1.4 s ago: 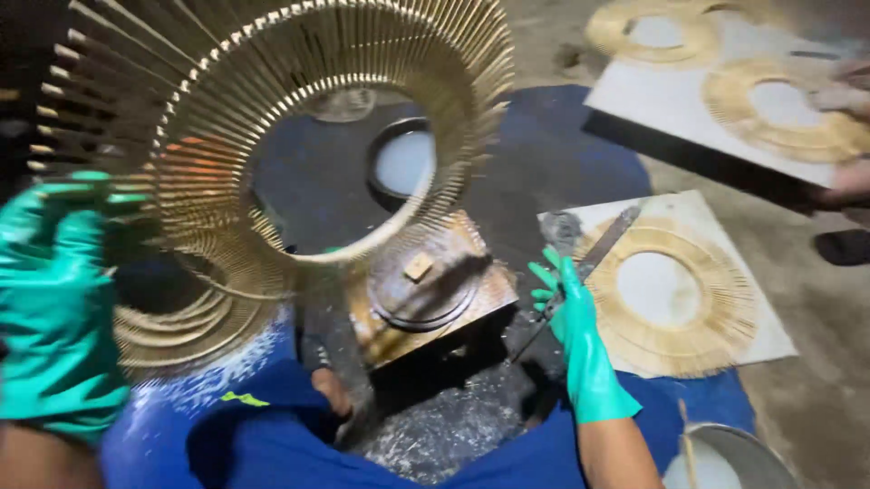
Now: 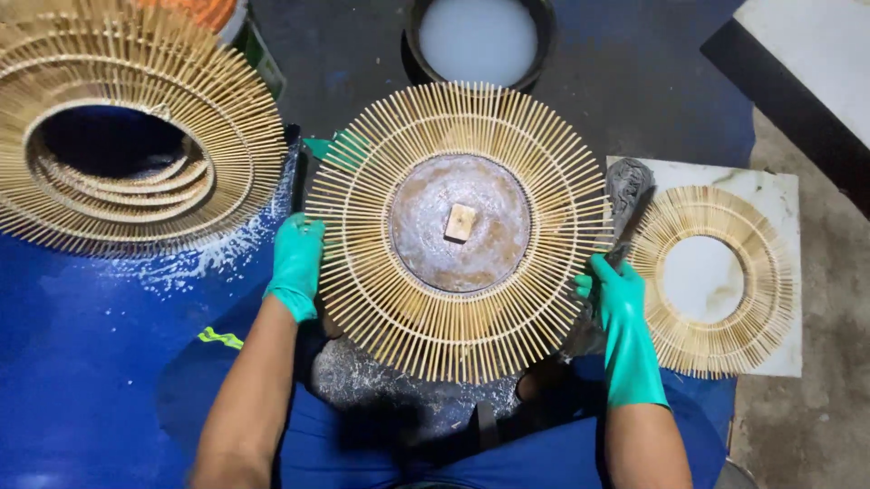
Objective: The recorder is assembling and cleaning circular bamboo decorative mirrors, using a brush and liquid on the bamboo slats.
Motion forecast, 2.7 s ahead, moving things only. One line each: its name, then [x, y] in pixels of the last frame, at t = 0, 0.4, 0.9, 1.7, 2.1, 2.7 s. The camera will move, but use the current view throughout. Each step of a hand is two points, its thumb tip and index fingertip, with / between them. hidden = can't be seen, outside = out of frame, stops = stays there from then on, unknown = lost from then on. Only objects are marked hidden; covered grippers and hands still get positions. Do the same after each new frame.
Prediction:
large circular bamboo slat frame: [459, 228] [455, 236] [466, 231] [473, 234] [466, 235] [476, 248]
long metal knife: [612, 265] [599, 285] [619, 298] [527, 280] [556, 271] [549, 278]
left hand: [325, 226]/[326, 222] [443, 304]/[411, 234] [451, 298]/[411, 243] [442, 296]/[413, 225] [451, 301]/[413, 236] [444, 297]/[429, 228]
right hand: [594, 259]/[595, 259] [581, 279]/[581, 277] [605, 290]/[625, 274] [522, 291]/[536, 281] [552, 278]/[565, 258] [549, 293]/[548, 277]

